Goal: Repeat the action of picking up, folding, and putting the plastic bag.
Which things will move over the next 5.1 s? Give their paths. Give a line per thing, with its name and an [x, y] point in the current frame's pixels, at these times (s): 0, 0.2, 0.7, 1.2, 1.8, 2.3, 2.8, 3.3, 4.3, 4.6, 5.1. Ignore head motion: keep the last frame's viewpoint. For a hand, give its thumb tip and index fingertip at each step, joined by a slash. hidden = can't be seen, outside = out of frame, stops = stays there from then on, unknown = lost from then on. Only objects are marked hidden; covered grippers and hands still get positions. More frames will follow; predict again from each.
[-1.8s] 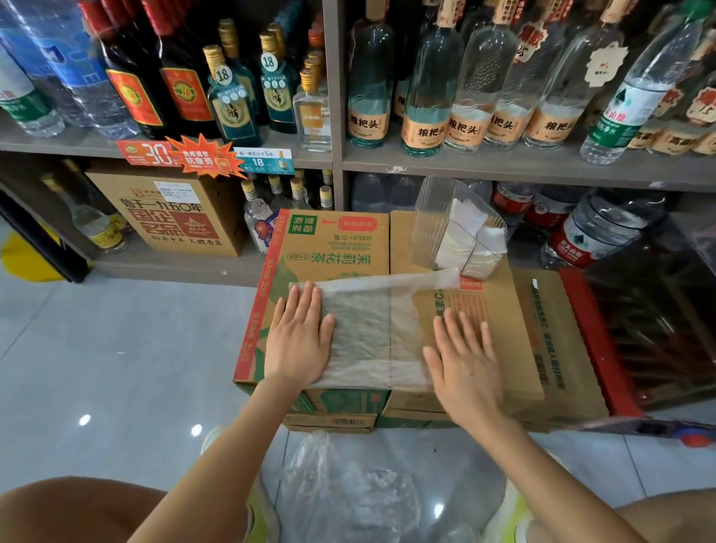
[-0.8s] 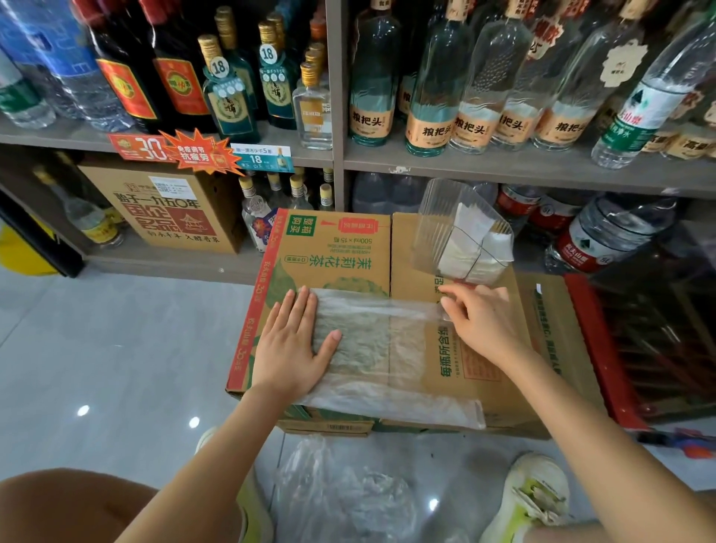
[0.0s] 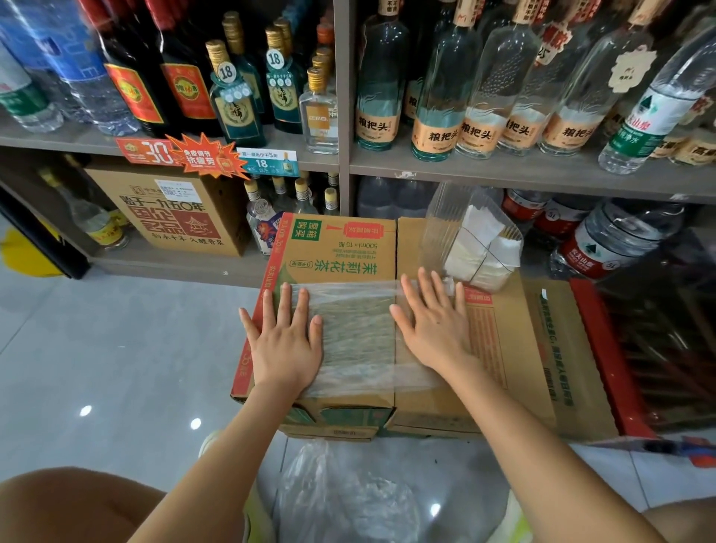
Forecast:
clear plastic bag: [360, 339] [359, 338] [360, 356] [364, 352] [352, 337] [366, 336] [379, 340] [380, 338] [376, 341] [382, 340] [383, 342]
left hand: [316, 314]/[300, 284] [316, 313]/[300, 280] [313, 379]/[315, 369] [312, 358]/[301, 355] [294, 315]/[289, 308] [346, 337]/[338, 304] [347, 343]/[342, 300] [338, 344]/[340, 327] [325, 330]/[325, 316] [353, 339]/[341, 300] [359, 340]/[346, 301]
right hand: [394, 302]/[405, 273] [400, 315]/[401, 281] [386, 409]/[384, 400] [394, 352]/[390, 354] [390, 304]/[391, 320] [380, 308]/[378, 278] [459, 344]/[461, 308] [404, 362]/[399, 361] [410, 322]/[407, 326] [420, 317]/[415, 314] [407, 345]/[407, 311]

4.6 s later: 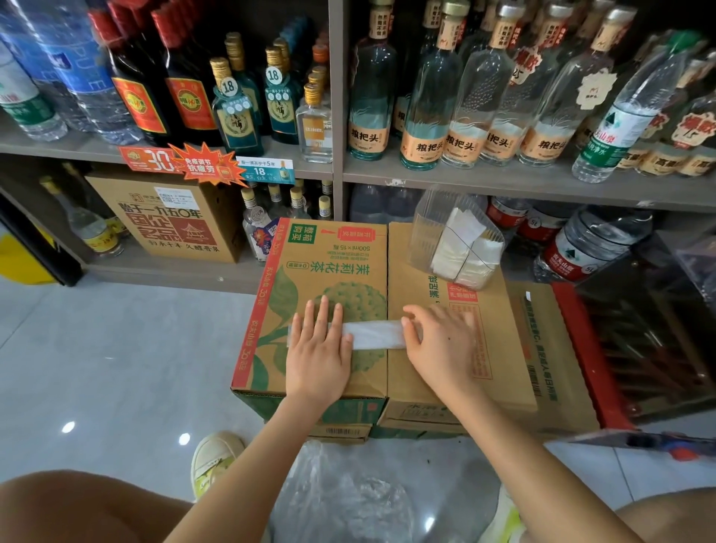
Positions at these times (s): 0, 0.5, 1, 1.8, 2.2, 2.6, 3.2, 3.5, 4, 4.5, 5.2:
clear plastic bag: [375, 335] [376, 337] [384, 341] [388, 334] [376, 313] [373, 320] [355, 332] [349, 335] [356, 326] [351, 323] [362, 330]
left hand: [347, 333]/[336, 299] [354, 334]/[341, 299] [354, 335]/[342, 294] [397, 349]/[389, 339] [371, 321]/[374, 317] [371, 335]/[370, 322] [342, 303]/[330, 294] [329, 299]/[316, 279] [324, 300]/[318, 285] [321, 294]/[314, 287] [357, 336]/[351, 314]
right hand: [410, 312]/[406, 311] [399, 339]/[398, 308] [429, 359]/[434, 334] [428, 342]/[421, 334] [415, 338]/[421, 294] [381, 324]/[378, 320] [367, 344]/[367, 351] [362, 341]/[368, 344] [385, 320]/[383, 305] [374, 335]/[370, 308] [379, 339]/[370, 306]

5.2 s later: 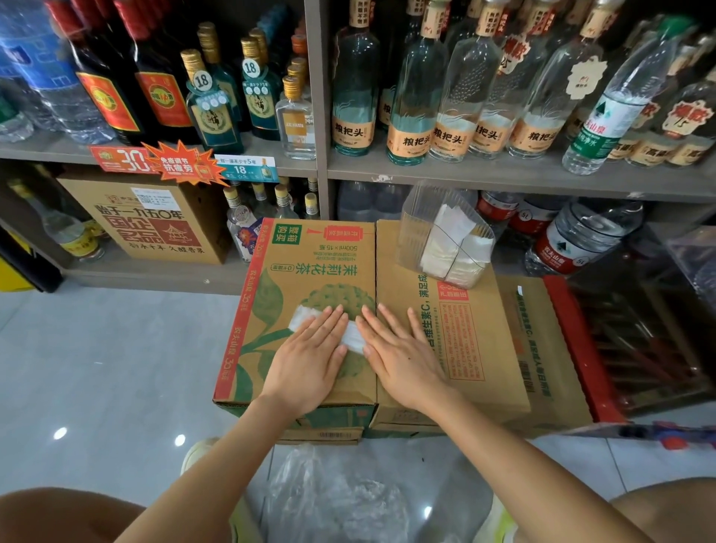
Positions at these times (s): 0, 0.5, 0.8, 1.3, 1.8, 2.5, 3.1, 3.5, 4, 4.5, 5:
clear plastic bag: [349, 334] [342, 333] [345, 337] [350, 338] [346, 339] [356, 322] [367, 334] [368, 345] [424, 348] [422, 349] [443, 332]
left hand: [344, 341]/[339, 317] [324, 336]/[311, 308] [333, 344]/[323, 318] [323, 349]/[315, 336] [325, 324]/[310, 303] [358, 325]/[356, 316] [341, 304]/[357, 316] [361, 343]/[362, 306] [414, 373]/[417, 339] [408, 380]/[415, 358] [422, 357]/[434, 331]
right hand: [366, 343]/[357, 309] [366, 344]/[358, 309] [372, 345]/[358, 311] [384, 321]/[400, 323] [379, 332]/[387, 329] [364, 325]/[368, 318] [376, 324]/[372, 314] [387, 321]/[375, 311] [431, 345]/[426, 341] [418, 333]/[425, 334] [441, 319]/[448, 319]

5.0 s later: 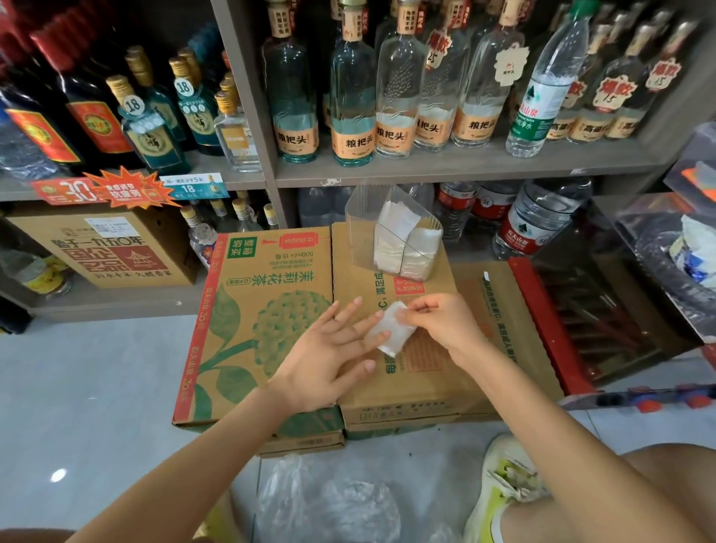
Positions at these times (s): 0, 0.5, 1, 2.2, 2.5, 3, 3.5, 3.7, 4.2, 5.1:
clear plastic bag: [394, 328] [425, 232] [425, 238] [428, 240] hidden hidden hidden hidden hidden hidden
clear plastic bag: [338, 508] [338, 508] [338, 508] [338, 508] [338, 508] outside outside [341, 538] [350, 488] [335, 436]
left hand: [374, 355]/[386, 328] [380, 213]/[347, 189] [381, 221]/[349, 191] [362, 234]/[327, 206] [258, 351]/[240, 330] [252, 364]/[237, 339] [245, 366]/[236, 338] [250, 365]/[241, 343] [360, 427]/[347, 384] [266, 404]/[262, 368]
right hand: [394, 315]/[399, 314] [425, 223]/[430, 219] [419, 243]/[430, 227] [431, 303]/[438, 290] [371, 453]/[372, 454] [372, 504]/[389, 482] [356, 485]/[355, 494] [355, 469]/[355, 481] [361, 380]/[357, 384] [417, 385]/[395, 344]

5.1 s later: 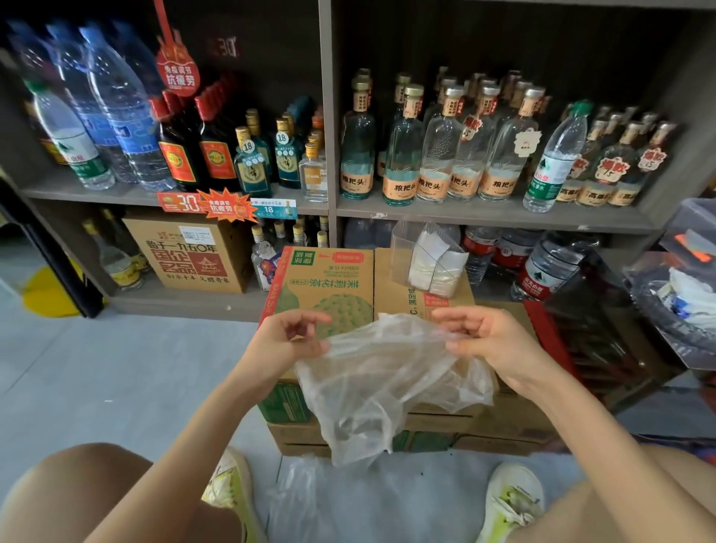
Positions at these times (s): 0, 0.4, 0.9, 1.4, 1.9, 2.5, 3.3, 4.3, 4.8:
clear plastic bag: [380, 378] [386, 364] [409, 357] [394, 346] [372, 319] [365, 314] [351, 310] [333, 322] [333, 338]
left hand: [332, 349]/[333, 322] [375, 312]/[377, 295] [385, 323]/[385, 314] [351, 310]/[347, 312] [313, 293]/[313, 293] [322, 324]/[313, 308] [294, 340]/[293, 342] [271, 338]/[268, 338] [275, 340]/[271, 337]
right hand: [443, 351]/[430, 315] [430, 330]/[407, 302] [431, 313]/[415, 284] [447, 313]/[437, 289] [401, 347]/[409, 322] [420, 343]/[414, 328] [421, 348]/[419, 342] [324, 270]/[332, 267] [315, 284]/[320, 292]

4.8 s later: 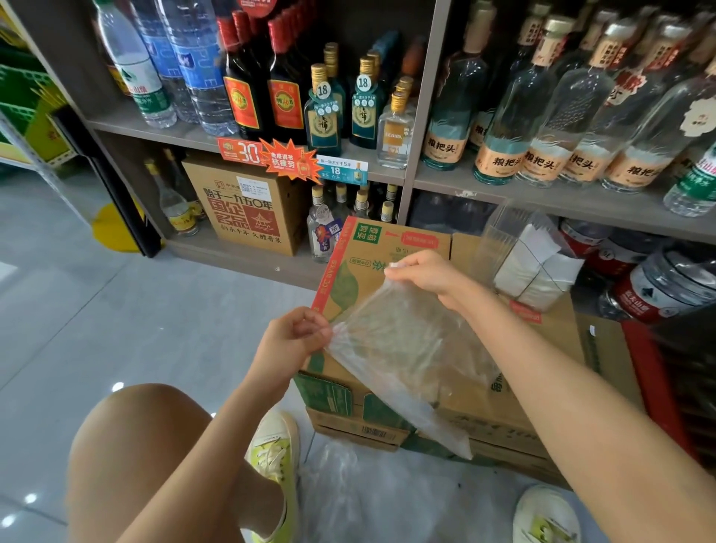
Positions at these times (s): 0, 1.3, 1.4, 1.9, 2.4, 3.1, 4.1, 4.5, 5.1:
clear plastic bag: [405, 353] [406, 352] [408, 354] [401, 356] [398, 349] [421, 355] [435, 362] [445, 348] [427, 341]
left hand: [329, 334]/[326, 331] [379, 294]/[374, 275] [377, 299]/[373, 278] [374, 310]/[369, 279] [367, 283]/[362, 267] [384, 289]/[385, 292] [383, 299]/[372, 302] [384, 290]/[380, 298] [356, 269]/[353, 271]
right hand: [383, 272]/[386, 282] [464, 326]/[472, 338] [466, 332]/[474, 345] [456, 343]/[461, 339] [495, 325]/[479, 326] [511, 324]/[501, 297] [509, 298]/[514, 320] [519, 291]/[518, 287] [505, 320]/[516, 305]

